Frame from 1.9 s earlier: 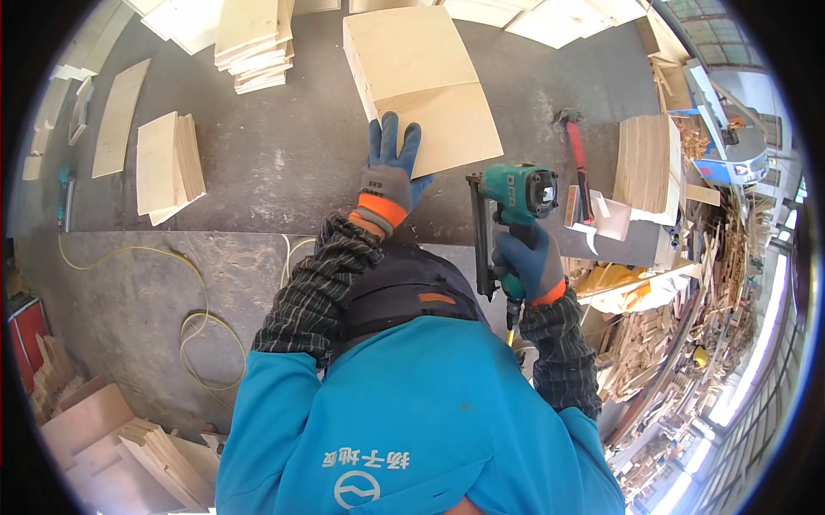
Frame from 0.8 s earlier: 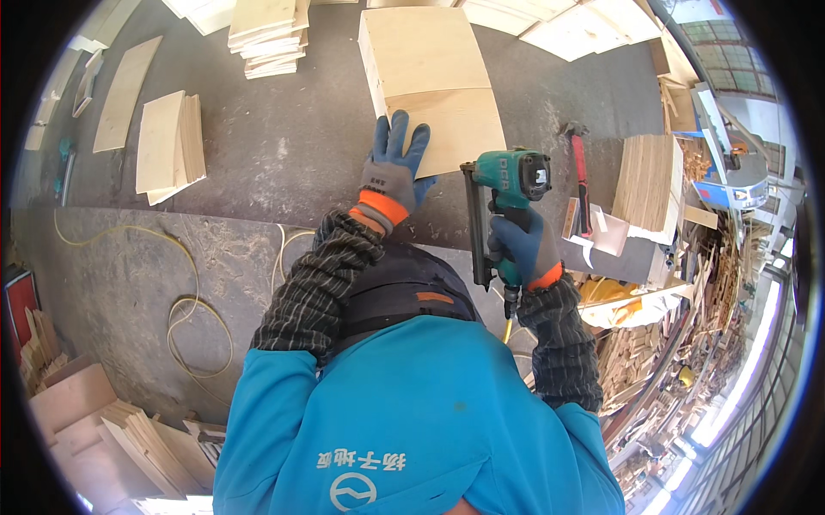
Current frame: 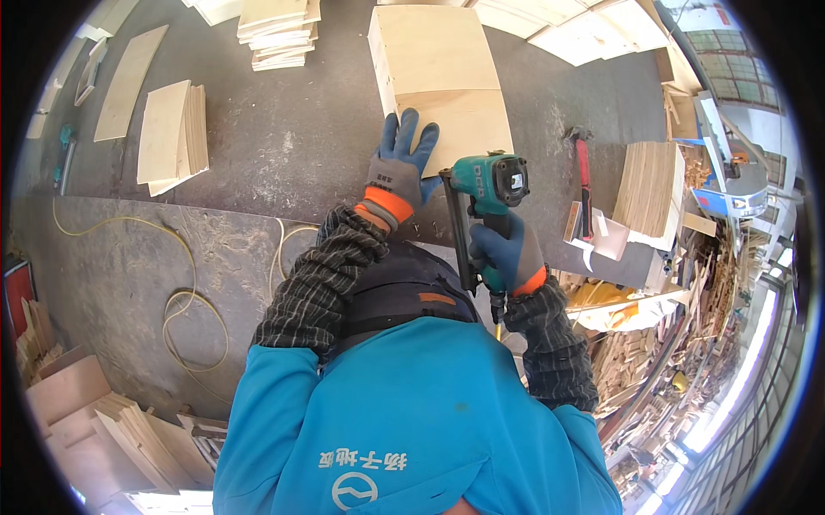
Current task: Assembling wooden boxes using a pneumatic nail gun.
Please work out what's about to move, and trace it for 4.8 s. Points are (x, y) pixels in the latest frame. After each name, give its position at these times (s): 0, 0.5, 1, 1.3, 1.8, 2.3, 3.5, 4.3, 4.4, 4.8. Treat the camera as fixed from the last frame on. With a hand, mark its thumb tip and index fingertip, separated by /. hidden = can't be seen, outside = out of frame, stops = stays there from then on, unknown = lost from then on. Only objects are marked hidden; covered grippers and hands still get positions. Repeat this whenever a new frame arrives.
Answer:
teal pneumatic nail gun: (486, 198) (484, 197) (473, 199) (471, 198) (548, 227) (544, 261) (556, 180) stops
plywood box: (441, 88) (439, 88) (440, 89) (439, 88) (446, 117) (437, 117) (434, 103) stops
left hand: (434, 177)/(437, 128) (433, 177)/(438, 128) (428, 176)/(439, 130) (428, 176)/(437, 129) (362, 158)/(400, 128) (460, 184)/(473, 141) (440, 154)/(461, 131) stops
right hand: (480, 228)/(475, 216) (477, 226)/(473, 214) (466, 229)/(462, 219) (465, 229)/(462, 220) (537, 250)/(534, 241) (531, 282)/(529, 273) (547, 202)/(542, 204) (542, 199)/(537, 193) (541, 199)/(536, 193) (547, 197)/(542, 196)

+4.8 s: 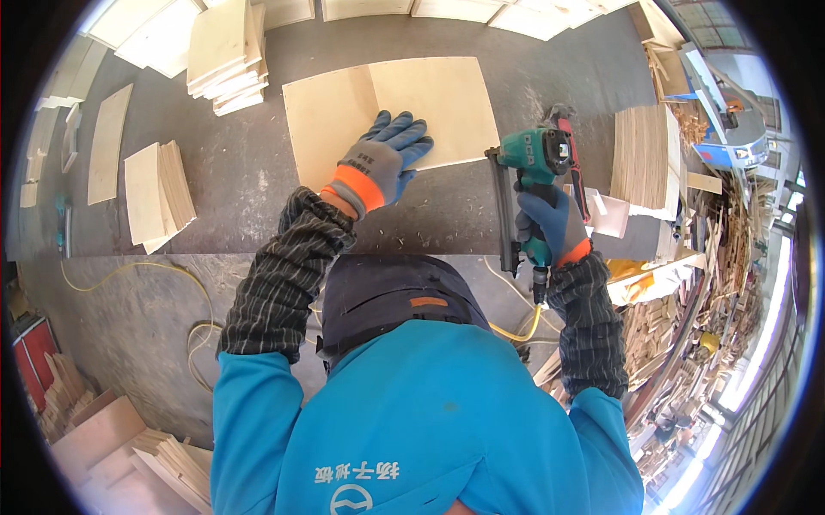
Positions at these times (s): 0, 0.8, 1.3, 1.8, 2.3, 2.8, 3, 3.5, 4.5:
teal pneumatic nail gun: (532, 169) (512, 170) (521, 167) (488, 171) (490, 171) (532, 180) (524, 175) (494, 165) (503, 165)
plywood box: (391, 120) (389, 119) (389, 119) (389, 119) (388, 118) (412, 110) stops
left hand: (412, 170)/(430, 140) (415, 169)/(432, 139) (414, 169)/(431, 139) (416, 168)/(433, 138) (415, 167)/(432, 138) (446, 161)/(453, 122) (415, 167)/(416, 126) stops
right hand: (524, 195)/(521, 193) (507, 201)/(504, 199) (512, 198)/(508, 190) (484, 204)/(480, 197) (482, 204)/(479, 196) (523, 212)/(519, 198) (516, 206)/(512, 195) (490, 197)/(486, 188) (496, 198)/(492, 189)

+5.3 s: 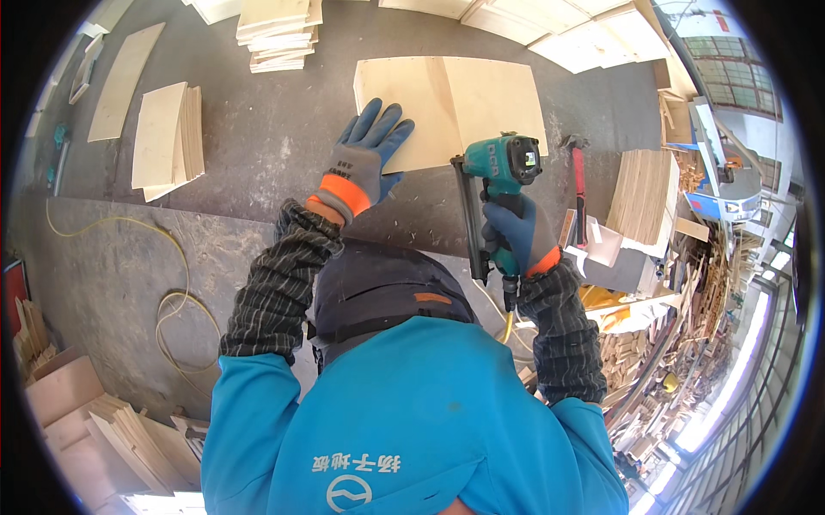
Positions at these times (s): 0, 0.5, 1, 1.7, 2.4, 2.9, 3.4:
teal pneumatic nail gun: (498, 175) (496, 176) (494, 174) (471, 177) (472, 177) (444, 179) (551, 220)
right hand: (491, 206)/(486, 198) (488, 206)/(485, 199) (488, 208)/(483, 200) (465, 209)/(461, 202) (469, 213)/(464, 204) (440, 214)/(436, 207) (536, 235)/(542, 224)

